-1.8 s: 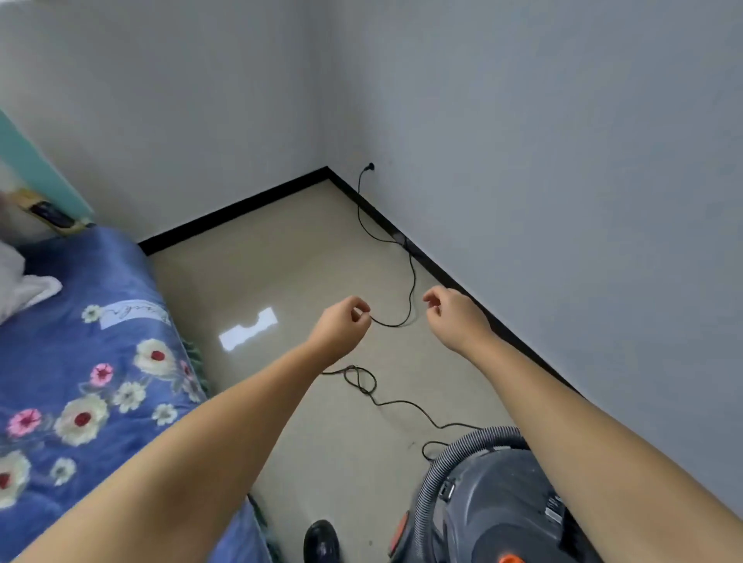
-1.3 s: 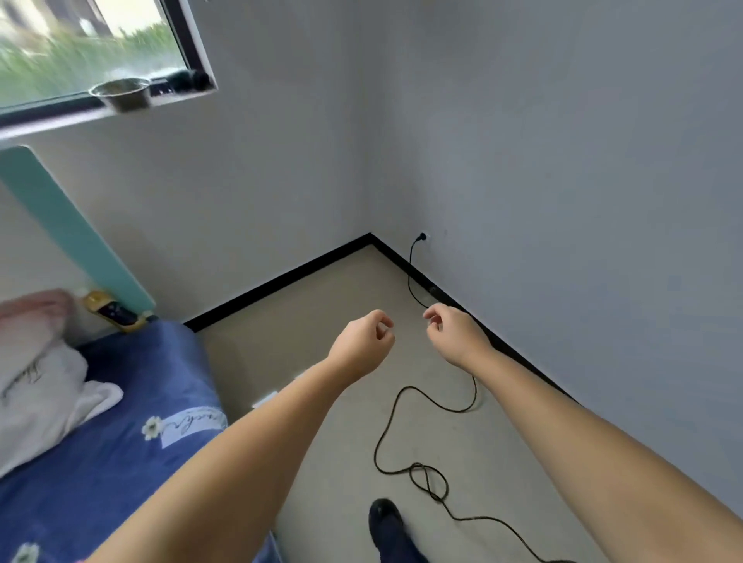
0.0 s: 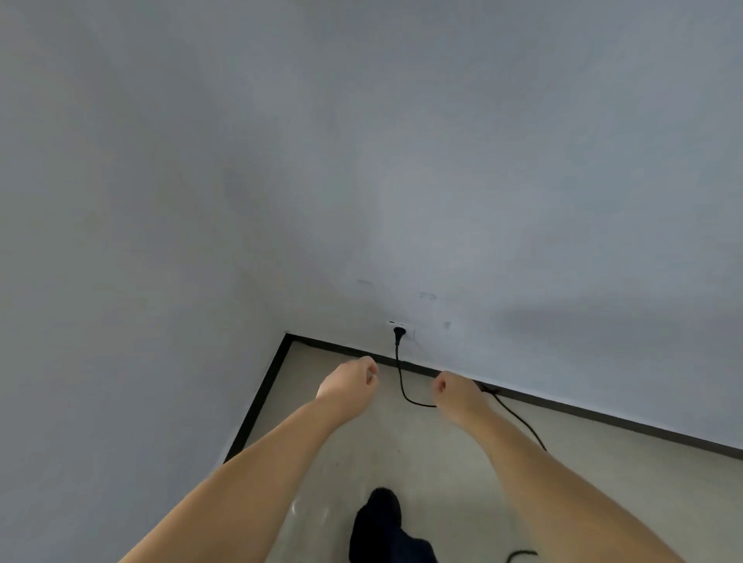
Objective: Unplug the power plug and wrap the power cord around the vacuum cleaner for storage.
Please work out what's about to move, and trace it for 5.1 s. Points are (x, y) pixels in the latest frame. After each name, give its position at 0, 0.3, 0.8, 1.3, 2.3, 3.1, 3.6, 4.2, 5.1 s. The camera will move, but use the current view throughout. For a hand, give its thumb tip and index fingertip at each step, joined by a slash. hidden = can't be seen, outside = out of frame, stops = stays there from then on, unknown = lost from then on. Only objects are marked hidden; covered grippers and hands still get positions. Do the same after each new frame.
black power cord with plug: (420, 405) (420, 405) (386, 387) (402, 369) hidden hidden hidden hidden hidden
left hand: (370, 372)/(374, 368) (371, 345)/(376, 341) (379, 332)/(395, 315) (369, 344)/(389, 318) outside unknown
right hand: (447, 390)/(442, 396) (408, 354)/(407, 362) (397, 332)/(388, 342) (410, 335)/(399, 341) unknown

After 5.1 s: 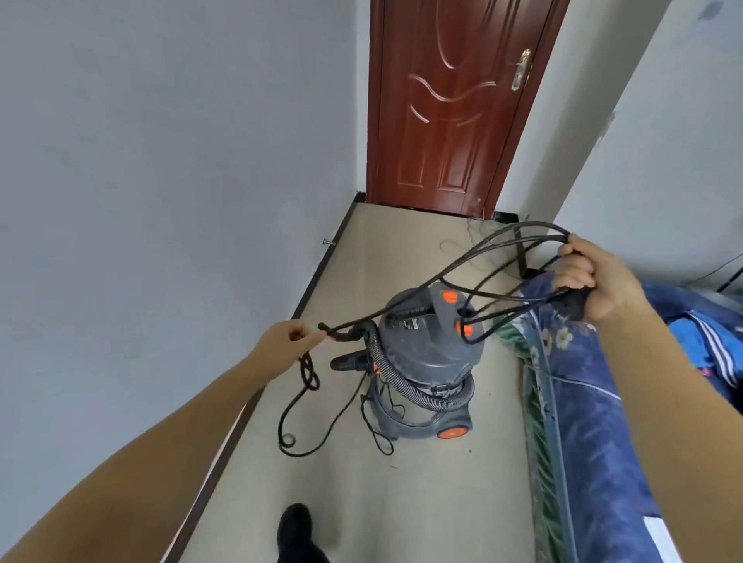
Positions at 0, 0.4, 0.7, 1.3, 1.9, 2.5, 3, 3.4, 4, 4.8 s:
gray vacuum cleaner with orange knobs: (425, 360) (425, 360) (425, 360) (425, 360) (425, 360) (425, 360) (425, 360) (425, 360) (412, 350) (441, 298)
black power cord with plug: (476, 279) (430, 284) (369, 225) (398, 222) (423, 260) (402, 341) (406, 338) (411, 331) (403, 322) (440, 280)
left hand: (325, 330)/(308, 348) (392, 276)/(381, 285) (366, 154)/(371, 162) (402, 218)/(405, 216) (428, 252)/(433, 248) (418, 323)/(421, 330) (413, 313)/(424, 316) (415, 313)/(414, 309) (397, 296)/(398, 293) (425, 255)/(422, 256)
right hand: (567, 236)/(570, 251) (433, 243)/(422, 256) (381, 197)/(363, 222) (399, 210)/(407, 222) (407, 248)/(437, 252) (411, 326)/(425, 333) (410, 329)/(423, 332) (420, 323)/(430, 329) (421, 324)/(459, 326) (455, 267)/(487, 270)

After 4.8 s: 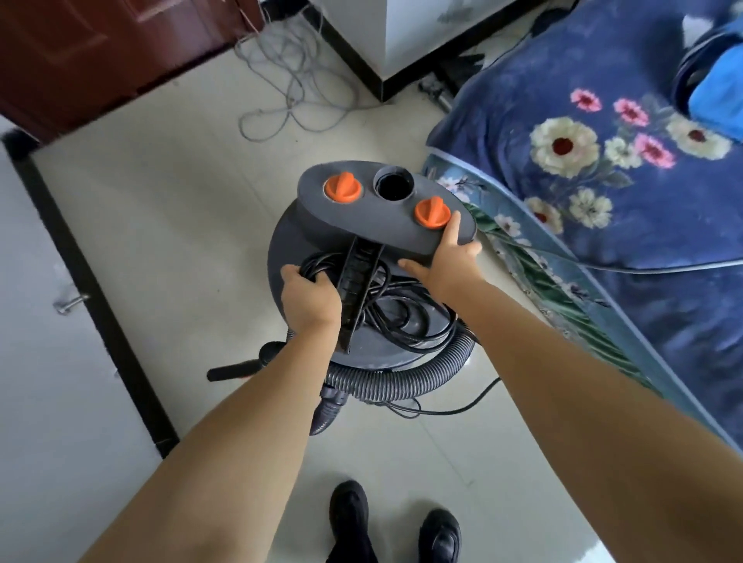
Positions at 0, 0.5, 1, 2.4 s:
gray vacuum cleaner with orange knobs: (371, 279) (358, 196) (368, 103) (438, 35)
black power cord with plug: (389, 304) (365, 186) (366, 59) outside
left hand: (309, 275)/(302, 275) (294, 155)/(289, 157) (313, 11)/(315, 9) outside
right hand: (399, 255)/(458, 208) (374, 142)/(426, 97) (388, 19)/outside outside

